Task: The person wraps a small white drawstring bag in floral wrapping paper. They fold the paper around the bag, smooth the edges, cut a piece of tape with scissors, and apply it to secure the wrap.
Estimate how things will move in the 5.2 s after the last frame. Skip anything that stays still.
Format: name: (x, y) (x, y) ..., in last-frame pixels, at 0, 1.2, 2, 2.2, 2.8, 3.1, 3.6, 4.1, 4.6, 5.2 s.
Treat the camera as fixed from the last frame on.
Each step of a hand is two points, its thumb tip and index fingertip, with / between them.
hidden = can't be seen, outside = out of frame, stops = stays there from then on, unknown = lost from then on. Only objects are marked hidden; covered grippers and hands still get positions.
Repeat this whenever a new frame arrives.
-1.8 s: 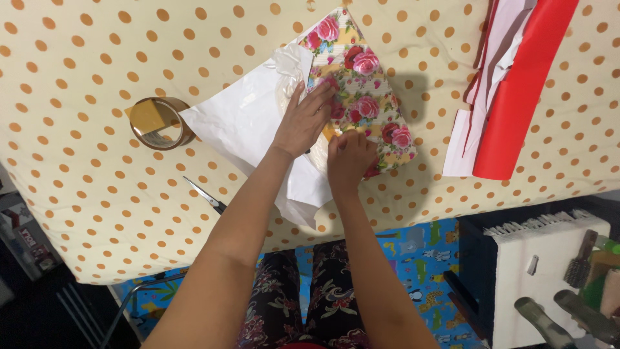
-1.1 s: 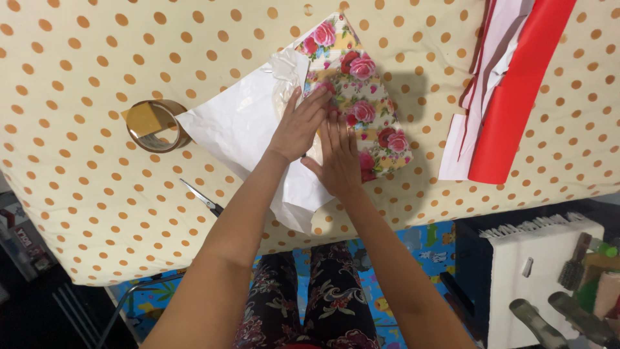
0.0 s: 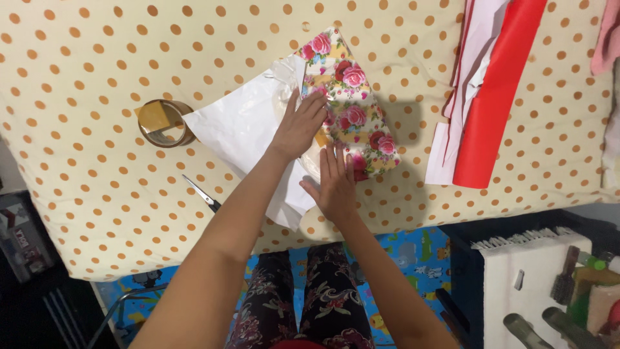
floral wrapping paper with white underside: (312, 134) (291, 126) (301, 135) stops
scissors with black and pink handles: (209, 200) (207, 201) (208, 212) (208, 212) (208, 212) (208, 212) (208, 212) (208, 212) (214, 207) (229, 220)
larger piece of brown tape: (153, 116) (153, 116) (153, 116) (149, 121) (161, 126) (150, 127) (150, 156) (158, 175) (131, 187) (117, 187)
left hand: (312, 123)/(323, 111) (207, 205)/(193, 192) (150, 199)/(132, 189) (142, 183)/(125, 168) (159, 179)/(153, 156) (170, 186)/(152, 153) (134, 167)/(152, 165) (135, 189)/(142, 182) (119, 204)/(123, 196) (108, 208)/(105, 197)
right hand: (302, 182)/(326, 150) (272, 214)/(273, 199) (174, 150)/(182, 144) (157, 131)/(171, 124) (158, 122)/(171, 121) (147, 127)/(161, 129) (138, 162)/(152, 166) (171, 184)/(186, 172) (219, 229)/(232, 220) (231, 242)/(236, 238)

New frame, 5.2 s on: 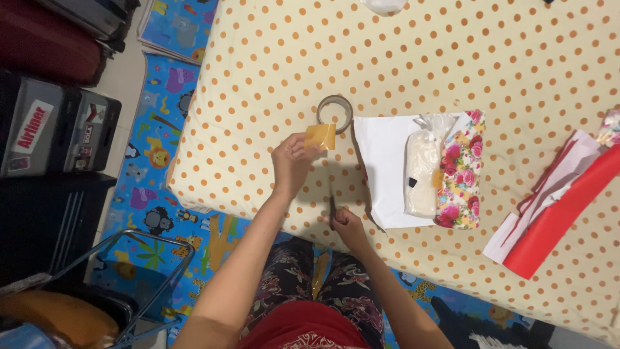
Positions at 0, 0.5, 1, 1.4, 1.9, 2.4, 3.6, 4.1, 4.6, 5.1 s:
scissors with black and pink handles: (332, 203) (342, 196) (342, 185) (345, 182) (345, 182) (345, 181) (349, 178) (334, 185) (335, 186) (334, 193)
larger piece of brown tape: (321, 137) (333, 137) (343, 145) (346, 148) (347, 147) (344, 146) (316, 119) (321, 102) (309, 107) (316, 126)
narrow strip of brown tape: hidden hidden hidden hidden hidden hidden (355, 144) (344, 152) (336, 148) (334, 162)
left hand: (316, 147)/(315, 139) (329, 148)/(328, 136) (339, 154)/(337, 142) (342, 158)/(341, 145) (343, 157)/(342, 145) (346, 158)/(343, 145) (341, 149)/(316, 122) (340, 144)/(317, 104) (330, 139)/(305, 111) (328, 148)/(315, 125)
right hand: (330, 220)/(332, 219) (331, 225)/(331, 214) (331, 216)/(332, 207) (335, 209)/(333, 203) (335, 206)/(333, 203) (335, 204)/(333, 205) (340, 200)/(353, 207) (332, 213)/(349, 205) (334, 206)/(349, 200) (345, 173)/(339, 171)

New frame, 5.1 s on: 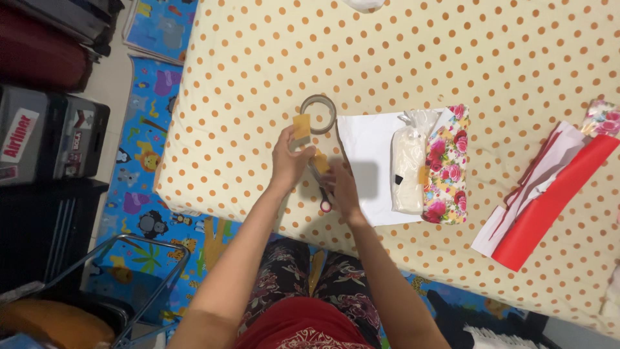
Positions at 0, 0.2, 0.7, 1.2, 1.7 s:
larger piece of brown tape: (301, 126) (306, 133) (309, 136) (306, 137) (312, 137)
narrow strip of brown tape: (321, 162) (319, 162) (319, 171) (327, 173) hidden
left hand: (314, 148)/(301, 125) (316, 153)/(304, 133) (312, 149)/(309, 139) stops
right hand: (333, 172)/(327, 170) (324, 165)/(320, 168) (321, 172)/(321, 176) (331, 178)/(332, 176) (319, 161)/(315, 157)

